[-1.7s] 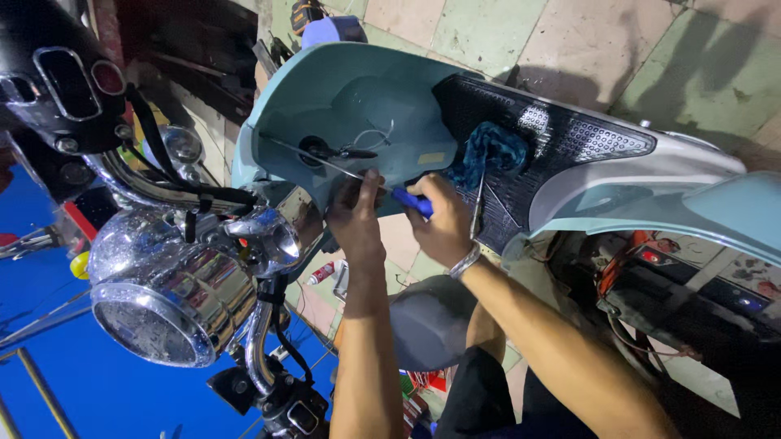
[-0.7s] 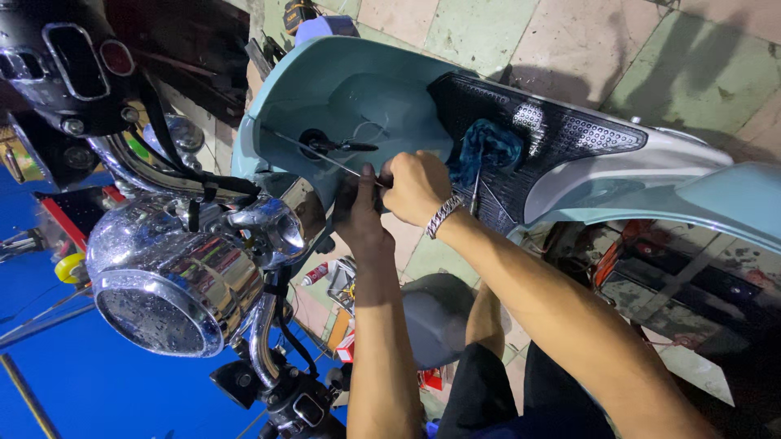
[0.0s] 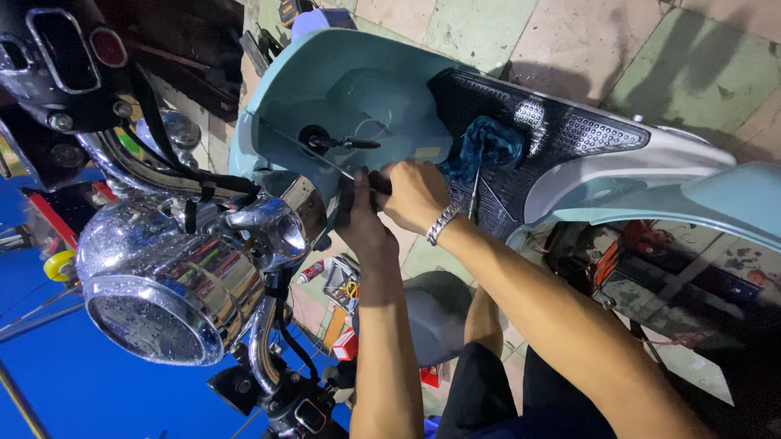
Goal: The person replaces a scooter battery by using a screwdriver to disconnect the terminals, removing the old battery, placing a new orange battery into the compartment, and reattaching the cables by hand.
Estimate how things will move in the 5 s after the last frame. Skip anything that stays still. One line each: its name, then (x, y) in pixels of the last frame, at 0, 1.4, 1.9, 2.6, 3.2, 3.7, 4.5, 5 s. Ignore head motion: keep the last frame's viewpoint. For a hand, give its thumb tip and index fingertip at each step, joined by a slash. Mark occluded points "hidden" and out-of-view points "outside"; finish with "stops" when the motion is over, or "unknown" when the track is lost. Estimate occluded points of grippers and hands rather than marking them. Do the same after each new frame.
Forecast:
long blue-handled screwdriver: (358, 179) (486, 307) (476, 341) (386, 389) (286, 330) (195, 250) (105, 108) (73, 44)
left hand: (361, 177)/(362, 172) (426, 209)/(430, 208) (451, 315)/(459, 307) (363, 324)/(373, 320) (252, 287)/(265, 289) (186, 224)/(197, 226) (122, 81)/(134, 87) (89, 32)/(100, 39)
right hand: (375, 196)/(380, 189) (482, 310)/(482, 319) (473, 364)/(478, 342) (406, 421)/(412, 396) (301, 354)/(308, 354) (205, 272)/(213, 272) (112, 137)/(124, 139) (76, 68)/(88, 74)

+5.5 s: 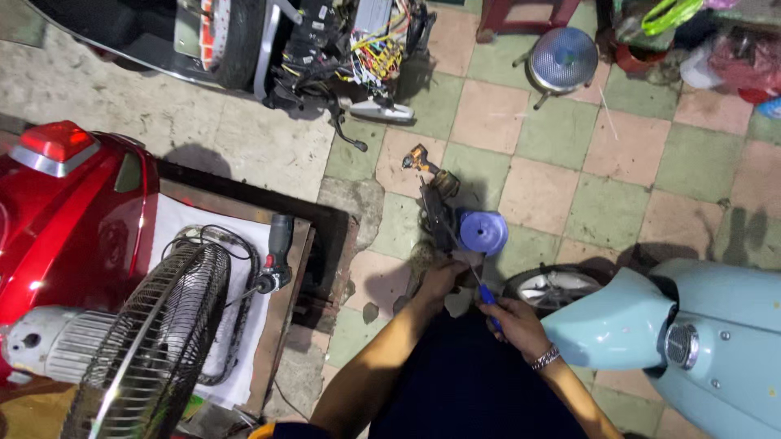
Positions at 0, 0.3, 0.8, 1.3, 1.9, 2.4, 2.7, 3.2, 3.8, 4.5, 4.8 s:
long blue-handled screwdriver: (477, 278) (463, 279) (432, 251) (425, 231) (441, 248) (541, 348) (594, 416) (710, 438) (661, 358) (617, 438) outside
left hand: (464, 266)/(470, 267) (453, 268)/(457, 272) (427, 246)/(432, 249) (419, 230)/(425, 234) (438, 243)/(443, 248) (547, 310)/(547, 312) (627, 388)/(619, 389) (760, 418)/(747, 419) (679, 349)/(666, 349) outside outside
right hand: (484, 307)/(480, 313) (466, 305)/(464, 315) (437, 274)/(438, 286) (433, 258)/(434, 267) (451, 275)/(449, 285) (546, 385)/(533, 383) outside outside (685, 373)/(670, 362) outside outside

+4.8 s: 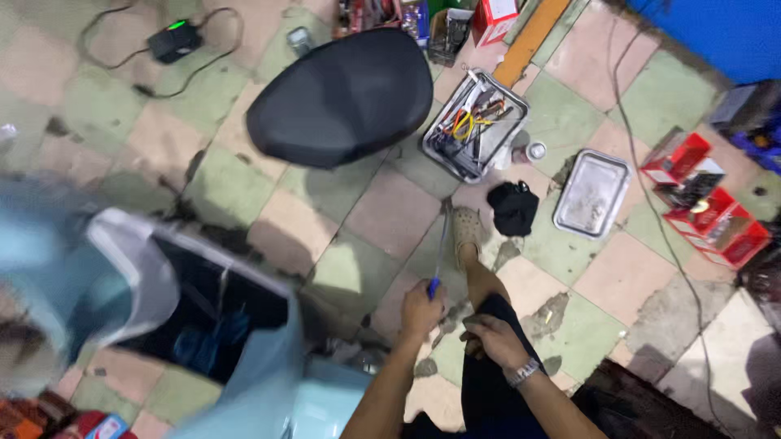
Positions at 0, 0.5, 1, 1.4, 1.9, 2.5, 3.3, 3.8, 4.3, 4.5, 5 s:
long blue-handled screwdriver: (437, 266) (468, 149) (495, 148) stops
hex key set in blue holder: hidden (443, 140) (446, 151) (452, 156) (502, 208) outside outside (398, 216) (338, 109) (333, 105) (326, 105)
single silver hex key: hidden hidden hidden hidden hidden hidden hidden (267, 314) (292, 225) (284, 219) (280, 299)
left hand: (442, 285)/(438, 287) (470, 154)/(462, 159) (461, 149)/(443, 164) (452, 154)/(454, 158) (511, 250)/(506, 243) outside outside (245, 327)/(246, 321) (281, 229)/(289, 235) (275, 223)/(281, 227) (263, 322)/(265, 317)
right hand: (468, 322)/(463, 320) (449, 226)/(443, 229) (454, 223)/(454, 221) (462, 208)/(455, 212) (501, 198)/(493, 198) outside outside (382, 194)/(383, 193) (330, 95)/(334, 96) (323, 100)/(332, 89) (286, 274)/(293, 290)

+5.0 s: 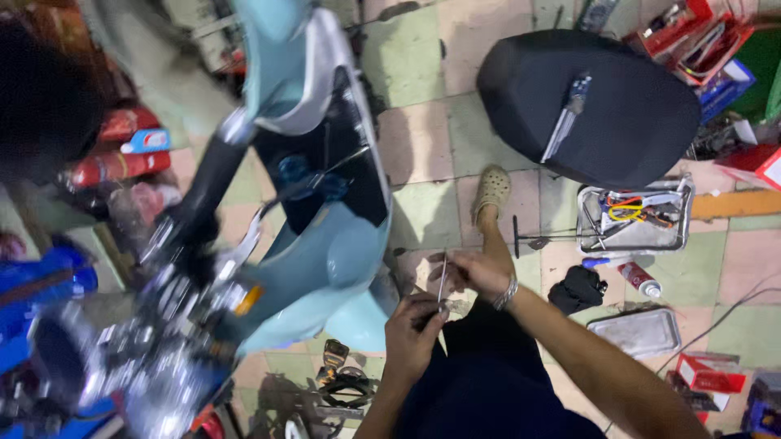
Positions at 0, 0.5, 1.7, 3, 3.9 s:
single silver hex key: (442, 284) (308, 413) (270, 358) (257, 362) (266, 358)
left hand: (443, 315)/(441, 307) (287, 438)/(295, 434) (228, 373)/(231, 368) (253, 343)/(261, 339) (220, 387)/(221, 380)
right hand: (447, 256)/(434, 264) (329, 382)/(330, 376) (302, 345)/(307, 339) (236, 391)/(257, 384) (283, 348)/(285, 343)

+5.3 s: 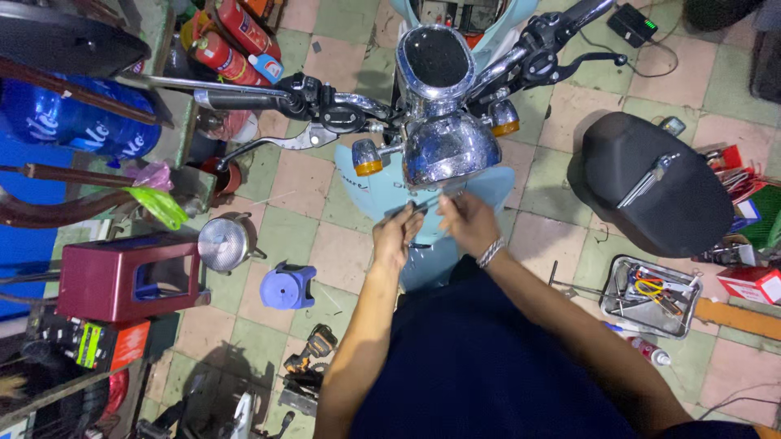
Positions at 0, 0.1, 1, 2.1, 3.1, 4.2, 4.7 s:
single silver hex key: (425, 205) (429, 220) (412, 222) (408, 224) (408, 224) (403, 229) (409, 227)
left hand: (409, 208)/(414, 212) (400, 223)/(405, 225) (402, 259)/(405, 246) (418, 209)/(410, 209) (411, 213)/(412, 214) (415, 214)/(410, 210) (418, 216)/(407, 214)
right hand: (444, 202)/(444, 203) (435, 213)/(431, 214) (411, 211)/(402, 215) (402, 219)/(400, 221) (405, 234)/(399, 238) stops

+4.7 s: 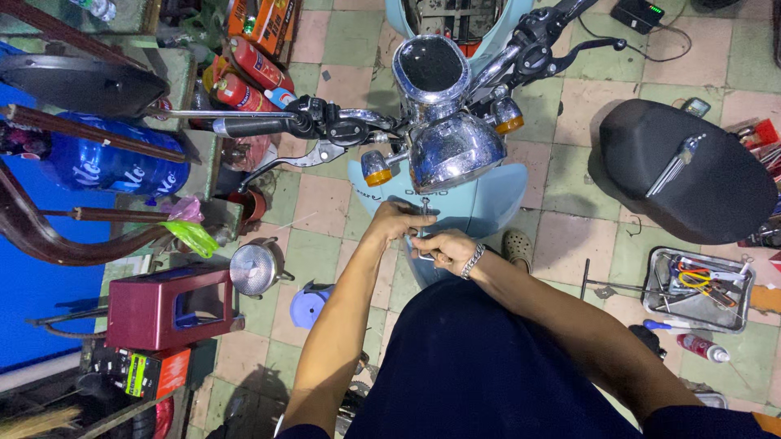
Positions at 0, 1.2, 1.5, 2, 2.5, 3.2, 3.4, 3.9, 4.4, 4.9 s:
single silver hex key: (423, 233) (420, 231) (420, 232) (418, 234) (419, 234) (419, 231) (421, 233) (433, 249) (446, 252) (457, 254)
left hand: (431, 221)/(420, 221) (424, 219)/(423, 217) (417, 221)/(415, 223) (408, 255)/(423, 265) (419, 201)/(421, 209) (413, 199)/(425, 203) (421, 200)/(425, 205) (422, 206)/(424, 214) (428, 200)/(416, 205) (428, 209)/(437, 213)
right hand: (416, 241)/(414, 244) (418, 242)/(417, 248) (413, 243)/(416, 247) (420, 234)/(413, 233) (419, 230)/(414, 233) (414, 235)/(411, 238) (414, 232)/(414, 232) (421, 259)/(434, 263) (436, 257)/(443, 261) (446, 257)/(454, 266)

